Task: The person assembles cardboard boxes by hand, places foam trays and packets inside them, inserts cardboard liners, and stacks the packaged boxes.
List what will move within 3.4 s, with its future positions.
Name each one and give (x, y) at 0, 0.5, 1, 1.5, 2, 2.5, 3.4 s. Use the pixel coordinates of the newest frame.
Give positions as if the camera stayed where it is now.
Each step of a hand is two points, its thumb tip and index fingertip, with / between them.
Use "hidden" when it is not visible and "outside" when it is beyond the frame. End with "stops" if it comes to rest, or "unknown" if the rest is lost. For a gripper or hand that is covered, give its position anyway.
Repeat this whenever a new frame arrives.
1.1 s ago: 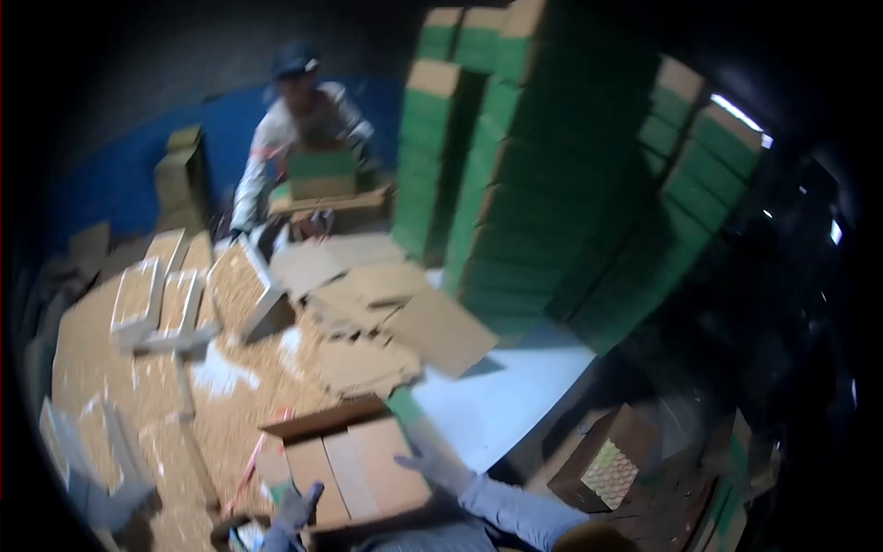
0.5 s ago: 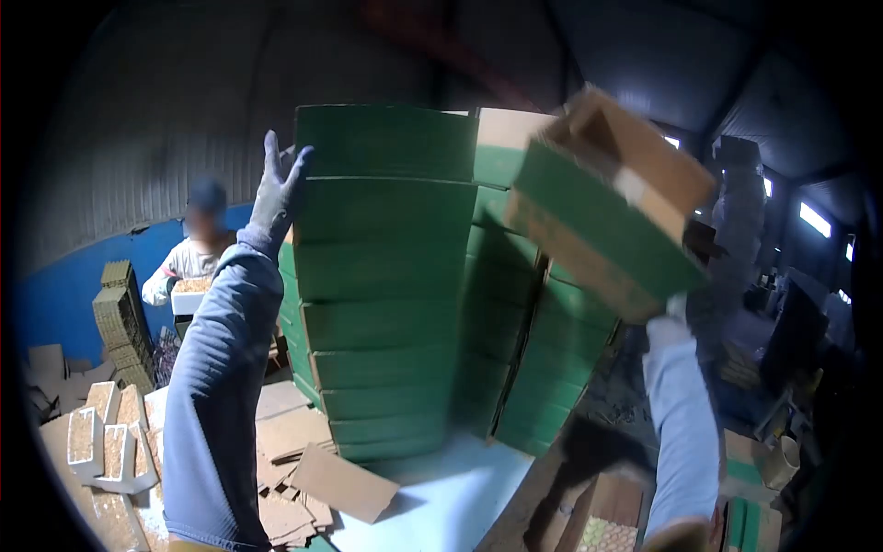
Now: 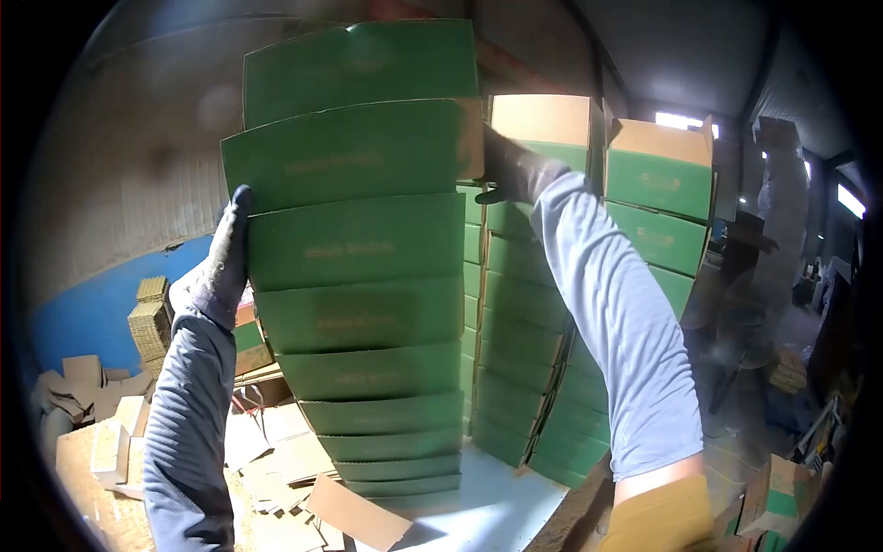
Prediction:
tall stack of green boxes: (362, 310) (383, 321) (392, 346) (408, 338) (400, 356) stops
left hand: (243, 190)/(267, 186) (231, 124)/(238, 106) (329, 161)/(321, 143) (361, 189)/(348, 167) (366, 245)/(352, 214) outside unknown
right hand: (513, 114)/(488, 125) (517, 402)/(516, 385) (449, 470)/(437, 463) (429, 459)/(414, 453) (436, 480)/(429, 478) outside outside

